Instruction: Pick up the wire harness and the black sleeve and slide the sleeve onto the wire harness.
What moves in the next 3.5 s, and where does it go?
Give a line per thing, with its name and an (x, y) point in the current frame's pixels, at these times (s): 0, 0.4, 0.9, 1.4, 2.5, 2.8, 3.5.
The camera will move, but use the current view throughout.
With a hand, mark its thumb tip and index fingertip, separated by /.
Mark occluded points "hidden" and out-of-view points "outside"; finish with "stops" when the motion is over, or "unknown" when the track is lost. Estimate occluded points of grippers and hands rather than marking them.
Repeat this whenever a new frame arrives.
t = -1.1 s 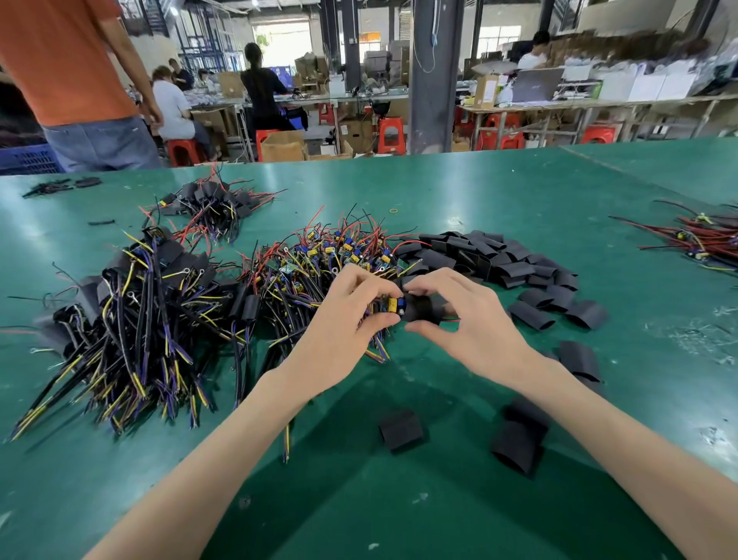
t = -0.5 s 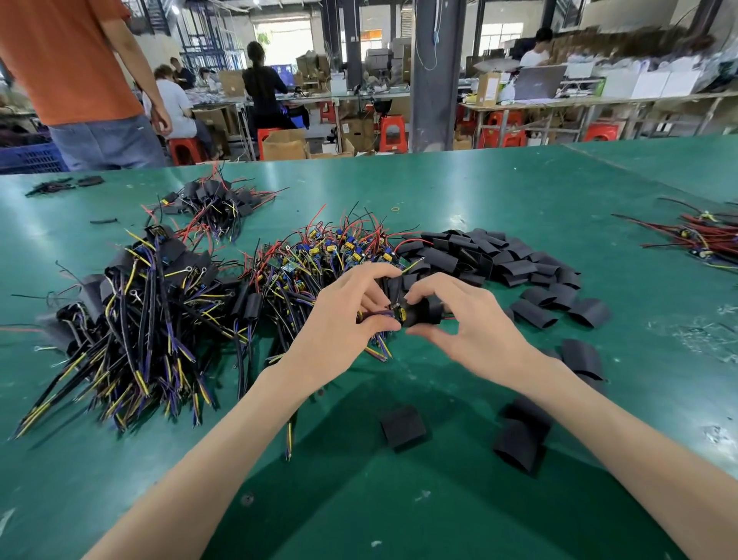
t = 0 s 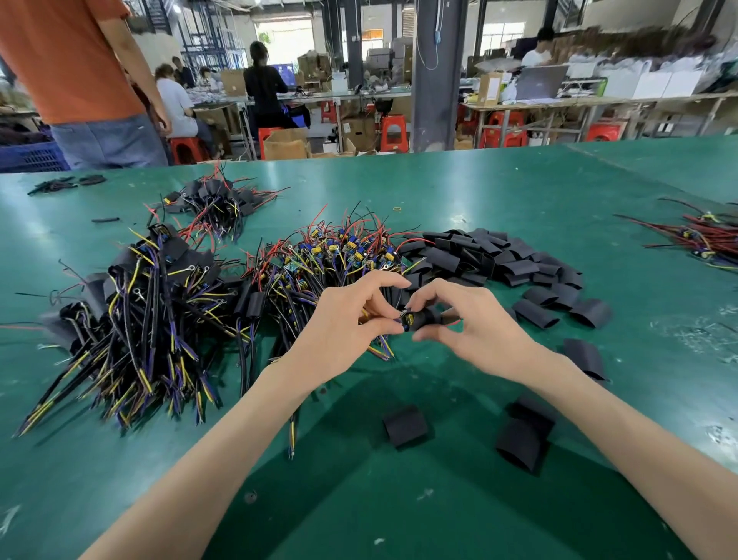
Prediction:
wire harness with yellow and blue connector: (398, 320) (399, 318) (399, 320) (391, 311) (388, 310) (326, 244) (176, 248)
black sleeve: (424, 318) (425, 318) (427, 319) (423, 312) (419, 314) (358, 234) (201, 246)
left hand: (399, 326)/(411, 283) (398, 317)/(405, 285) (402, 322)/(407, 290) (399, 320)/(397, 295) (393, 315)/(396, 285) (334, 250)/(332, 233) (174, 253)/(163, 241)
right hand: (412, 335)/(413, 310) (418, 337)/(420, 308) (412, 335)/(420, 318) (409, 333)/(410, 297) (408, 329)/(403, 297) (424, 293)/(425, 252) (437, 277)/(429, 259)

